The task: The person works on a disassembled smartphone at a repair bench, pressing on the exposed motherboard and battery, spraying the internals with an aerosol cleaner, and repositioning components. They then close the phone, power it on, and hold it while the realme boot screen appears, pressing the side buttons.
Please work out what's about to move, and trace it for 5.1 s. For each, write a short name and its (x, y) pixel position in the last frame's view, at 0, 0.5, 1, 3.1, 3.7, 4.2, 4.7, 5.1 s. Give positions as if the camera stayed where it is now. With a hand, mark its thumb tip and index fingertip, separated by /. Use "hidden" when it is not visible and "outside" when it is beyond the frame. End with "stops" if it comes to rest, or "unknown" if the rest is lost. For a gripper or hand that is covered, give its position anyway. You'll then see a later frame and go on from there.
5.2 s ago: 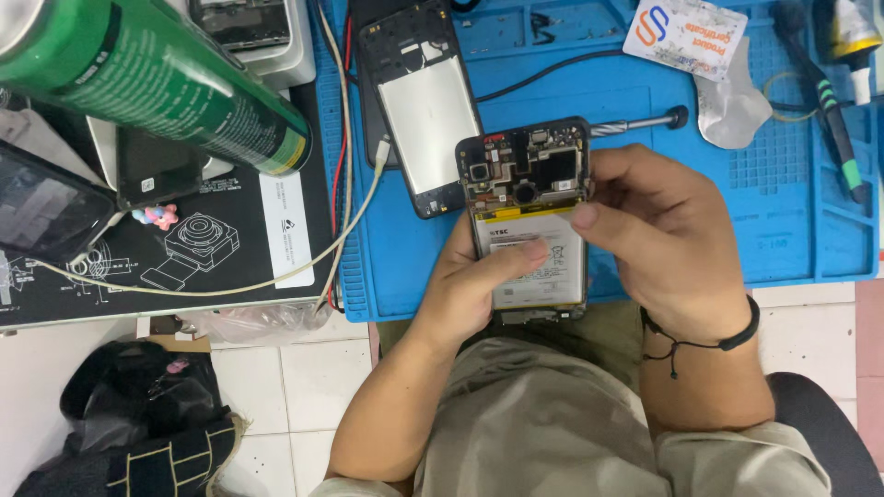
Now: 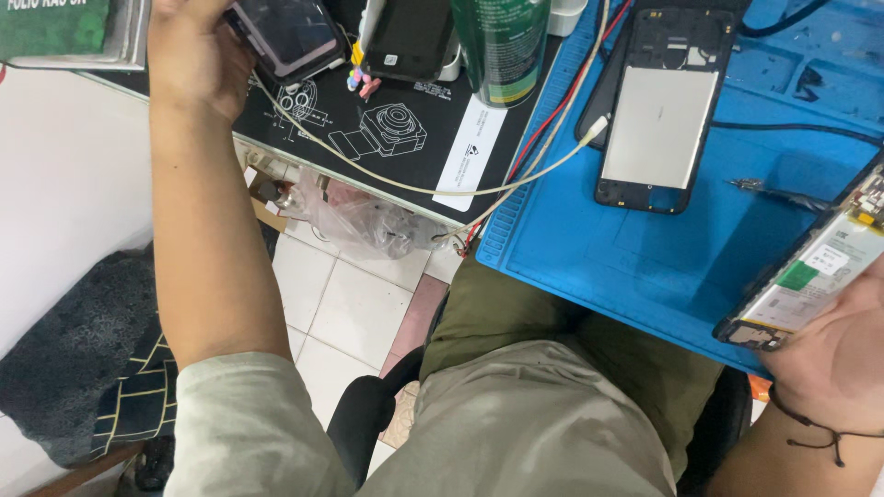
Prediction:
opened smartphone with exposed motherboard and battery: (820, 262) (824, 263) (825, 269) (828, 261) (828, 261) (818, 248) (799, 240) (789, 290)
right hand: outside/(846, 216) outside/(845, 214) outside/(842, 235) outside/(859, 224) outside/(858, 214) outside/(848, 216) outside/(857, 210) (869, 345)/(860, 286)

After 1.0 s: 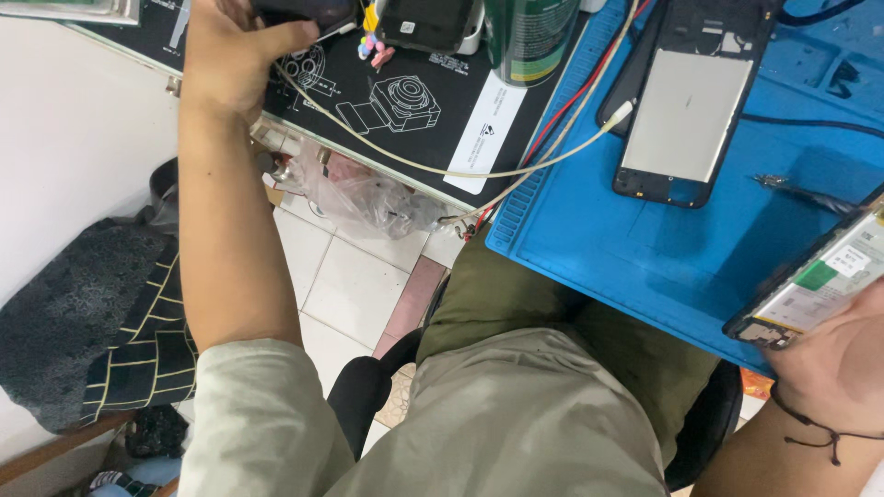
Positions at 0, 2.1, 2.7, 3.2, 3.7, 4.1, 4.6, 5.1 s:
opened smartphone with exposed motherboard and battery: (829, 268) (836, 260) (837, 261) (834, 248) (819, 238) (803, 289) (801, 301) (796, 280)
left hand: (314, 37)/outside outside outside (410, 304)/(423, 184) (770, 275)/(803, 247) (744, 305)/(776, 291) (744, 321)/(775, 300) (759, 304)/(791, 283)
right hand: outside/(849, 235) outside/(872, 225) outside/(873, 215) outside/(864, 217) outside/(880, 211) (879, 346)/(877, 288) outside/(874, 304) outside/(870, 260)

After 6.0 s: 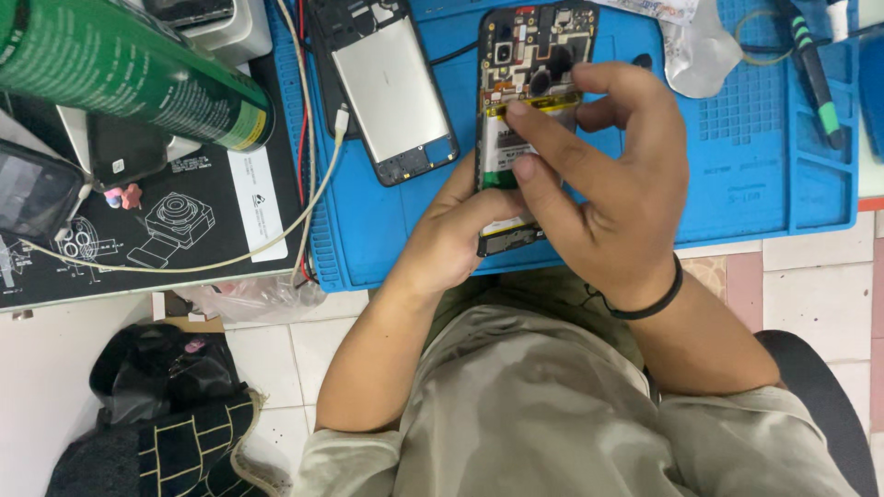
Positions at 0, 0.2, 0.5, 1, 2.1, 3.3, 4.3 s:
opened smartphone with exposed motherboard and battery: (532, 121) (536, 121) (538, 123) (529, 125) (557, 186) (547, 197) (556, 202)
left hand: (509, 199)/(523, 142) (512, 203)/(529, 145) (513, 206)/(531, 148) (509, 207)/(524, 150) (501, 258)/(464, 169) (517, 257)/(472, 150) (516, 249)/(492, 186)
right hand: (522, 160)/(524, 112) (522, 163)/(521, 114) (520, 166)/(525, 124) (519, 162)/(519, 118) (575, 161)/(560, 138) (538, 172)/(523, 162) (531, 172)/(540, 160)

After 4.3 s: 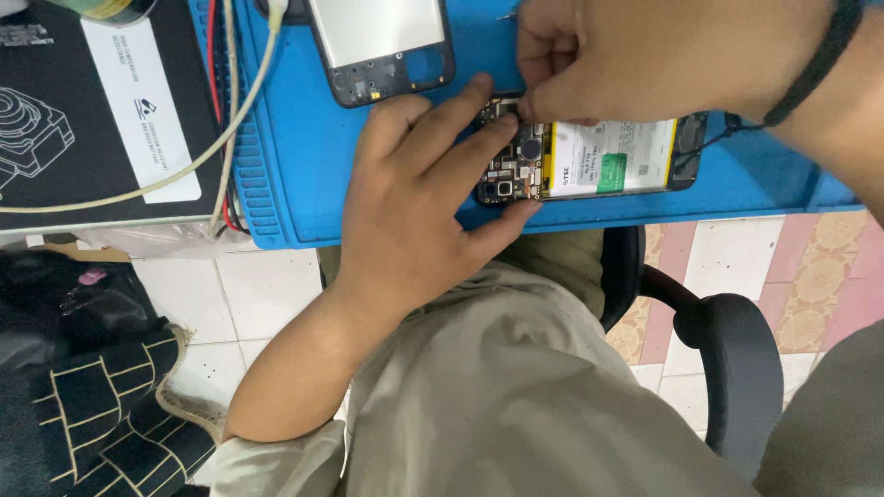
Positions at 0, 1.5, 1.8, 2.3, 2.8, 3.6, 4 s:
left hand: (523, 206)/(507, 122) (524, 208)/(507, 125) (539, 208)/(526, 122) (542, 216)/(531, 135) (540, 214)/(527, 137) (531, 210)/(492, 81) (528, 214)/(495, 84)

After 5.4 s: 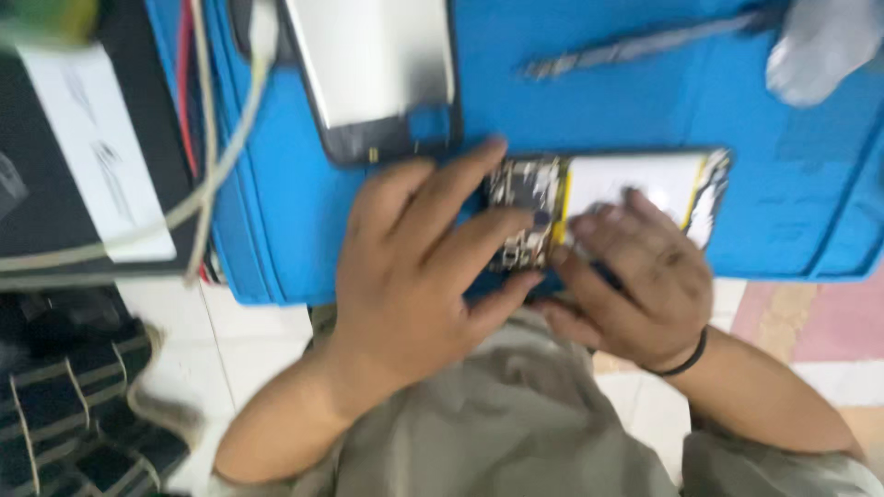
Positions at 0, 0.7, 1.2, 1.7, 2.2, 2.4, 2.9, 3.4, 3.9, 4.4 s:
green aerosol spray can: (48, 19) (48, 19) (48, 19) outside (806, 389) (725, 399) (679, 411) (683, 417) (686, 418) (725, 412)
left hand: (521, 281)/(512, 225) (531, 288)/(542, 240) (549, 276)/(507, 250) (535, 311)/(528, 253) (560, 336)/(559, 258) (557, 315)/(565, 253) (515, 271)/(561, 255) (518, 274)/(559, 252) (521, 272)/(561, 252) (525, 274)/(560, 251)
right hand: (534, 300)/(559, 250) (549, 283)/(563, 220) unknown

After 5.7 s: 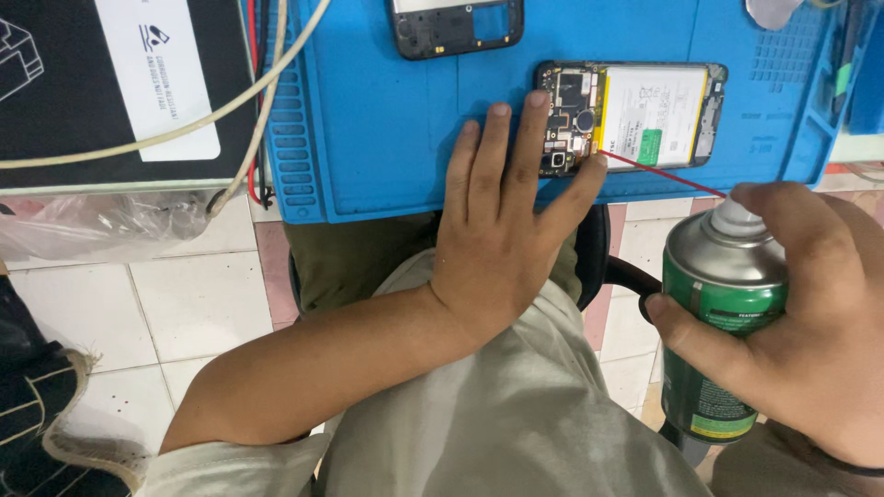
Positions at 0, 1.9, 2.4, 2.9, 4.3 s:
green aerosol spray can: (722, 320) hidden hidden outside outside
left hand: (554, 195)/(589, 160) (582, 225)/(609, 158) (588, 326)/(565, 294) (410, 248)/(378, 202) (400, 188)/(359, 137)

